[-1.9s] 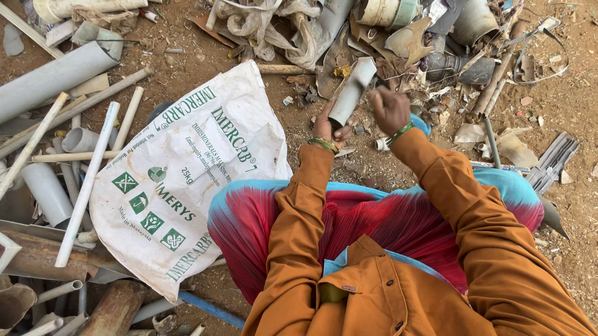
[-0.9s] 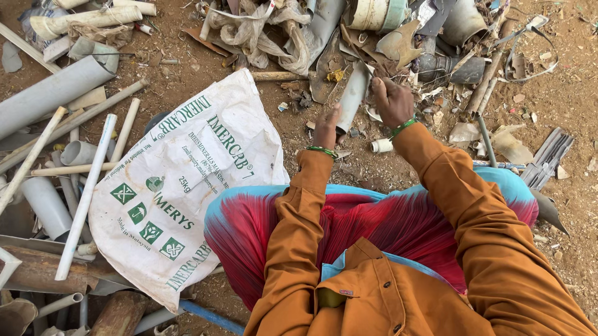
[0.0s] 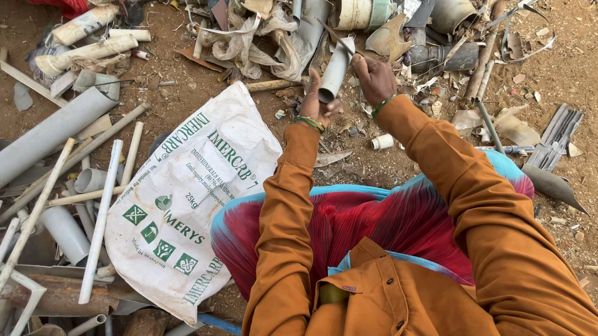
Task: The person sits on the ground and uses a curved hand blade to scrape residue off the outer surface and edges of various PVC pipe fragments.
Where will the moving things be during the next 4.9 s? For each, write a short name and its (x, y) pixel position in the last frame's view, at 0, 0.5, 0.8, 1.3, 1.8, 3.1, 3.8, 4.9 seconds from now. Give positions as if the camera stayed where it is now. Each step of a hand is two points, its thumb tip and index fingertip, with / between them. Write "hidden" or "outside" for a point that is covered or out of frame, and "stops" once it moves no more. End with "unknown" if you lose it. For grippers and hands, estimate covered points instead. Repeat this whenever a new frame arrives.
short grey PVC pipe piece: (336, 70) (326, 80) (322, 80) (331, 82) (325, 84) (329, 83) (332, 85) (324, 84)
curved blade with blue handle: (360, 63) (348, 101) (345, 100) (359, 65) (349, 100) (354, 82) (360, 85) (351, 97)
left hand: (311, 76)/(333, 81) (311, 91)/(326, 90) (308, 91)/(322, 89) (312, 97)/(328, 94) (308, 88)/(329, 92) (311, 96)/(327, 96) (313, 92)/(331, 95) (308, 90)/(325, 94)
right hand: (355, 63)/(350, 79) (335, 83)/(337, 89) (338, 85)/(340, 90) (352, 71)/(351, 86) (345, 84)/(347, 96) (344, 78)/(345, 92) (346, 80)/(349, 91) (343, 84)/(349, 98)

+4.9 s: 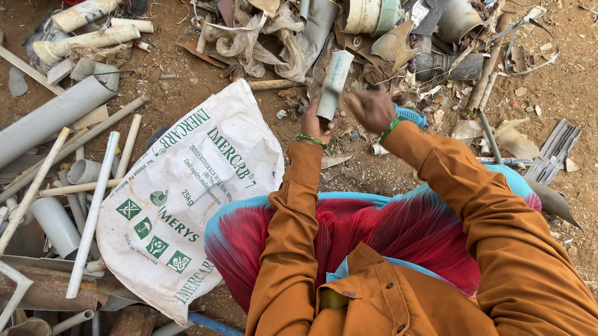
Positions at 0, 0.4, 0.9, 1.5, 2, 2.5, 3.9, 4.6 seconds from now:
curved blade with blue handle: (360, 101) (365, 79) (357, 102) (358, 97) (357, 102) (366, 84) (368, 88) (359, 99)

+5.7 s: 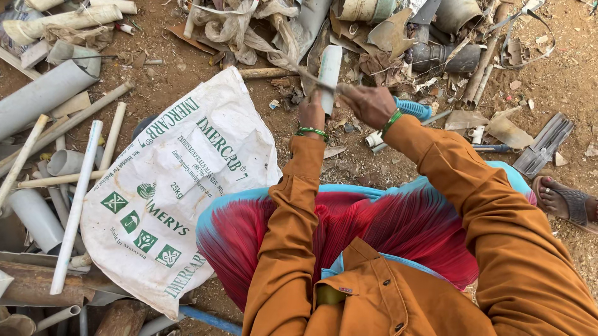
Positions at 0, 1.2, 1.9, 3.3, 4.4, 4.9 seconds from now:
curved blade with blue handle: (353, 96) (352, 98) (353, 94) (354, 101) (366, 75) (363, 82)
right hand: (348, 87)/(344, 81) (347, 88)/(346, 85) (346, 82)/(344, 84) (350, 79)/(349, 91) (361, 76)/(362, 81) (356, 79)/(357, 87)

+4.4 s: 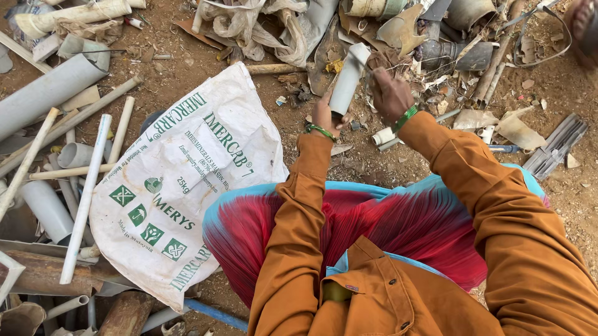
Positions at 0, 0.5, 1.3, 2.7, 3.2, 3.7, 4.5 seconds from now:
short grey PVC pipe piece: (349, 79) (347, 84) (341, 87) (336, 83) (342, 84) (343, 85) (335, 91)
curved blade with blue handle: (377, 78) (375, 85) (368, 106) (365, 93) (372, 84) (367, 95) (362, 93)
left hand: (330, 90)/(346, 96) (330, 90)/(343, 98) (339, 108)/(338, 105) (333, 103)/(334, 95) (338, 107)/(337, 96) (340, 107)/(343, 96) (328, 107)/(331, 101)
right hand: (373, 79)/(373, 84) (367, 82)/(368, 90) (368, 96)/(372, 102) (356, 88)/(360, 95) (360, 85)/(364, 92) (359, 90)/(361, 98) (355, 86)/(353, 94)

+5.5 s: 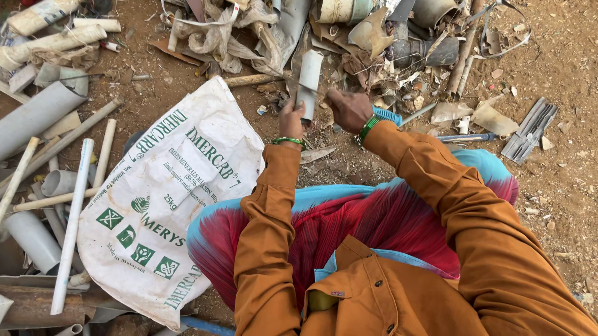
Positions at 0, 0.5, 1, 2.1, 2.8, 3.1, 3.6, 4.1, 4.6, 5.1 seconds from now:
short grey PVC pipe piece: (308, 85) (319, 87) (307, 88) (312, 84) (311, 85) (313, 89) (307, 90) (300, 97) (311, 94) (294, 92)
curved blade with blue handle: (336, 100) (348, 74) (333, 106) (342, 88) (340, 85) (340, 82) (331, 93) (331, 107) (333, 89) (326, 103)
left hand: (305, 103)/(304, 92) (310, 102)/(306, 87) (302, 103)/(303, 93) (293, 98)/(310, 96) (294, 97)/(314, 96) (294, 99)/(309, 97) (294, 98)/(310, 104) (294, 100)/(310, 102) (293, 102)/(307, 104) (287, 100)/(303, 100)
right hand: (332, 87)/(336, 94) (342, 76)/(341, 86) (330, 93)/(334, 100) (333, 84)/(335, 93) (331, 85)/(335, 94) (330, 82)/(331, 92) (322, 92)/(325, 98) (320, 96)/(320, 100) stops

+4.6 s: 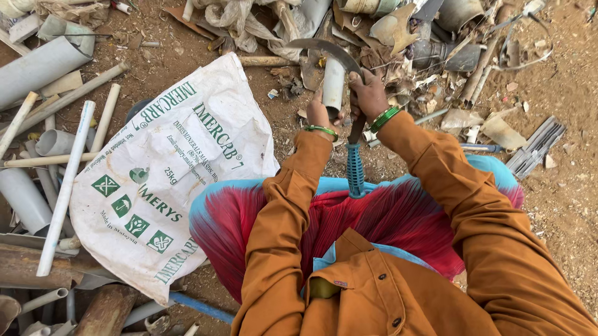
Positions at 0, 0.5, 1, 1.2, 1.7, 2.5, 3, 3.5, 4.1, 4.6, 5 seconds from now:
short grey PVC pipe piece: (334, 84) (316, 79) (338, 77) (336, 77) (336, 76) (338, 72) (332, 75) (349, 75) (337, 75) stops
curved blade with blue handle: (360, 82) (349, 95) (367, 73) (368, 70) (367, 79) (386, 62) (372, 71) (387, 59) (368, 80) (375, 64) (367, 78)
left hand: (314, 90)/(328, 94) (308, 86)/(325, 89) (317, 87)/(331, 84) (317, 86)/(335, 89) (319, 86)/(334, 87) (316, 79)/(336, 82) (320, 79)/(336, 88) (326, 81)/(341, 86) (321, 82)/(341, 88) stops
right hand: (348, 82)/(345, 91) (346, 86)/(344, 92) (359, 74)/(359, 81) (361, 72)/(362, 81) (363, 67)/(363, 76) (378, 61)/(376, 66) (370, 62)/(367, 71) (382, 58)/(379, 67) (365, 73)/(366, 81) (370, 63)/(369, 69) (362, 67)/(363, 73)

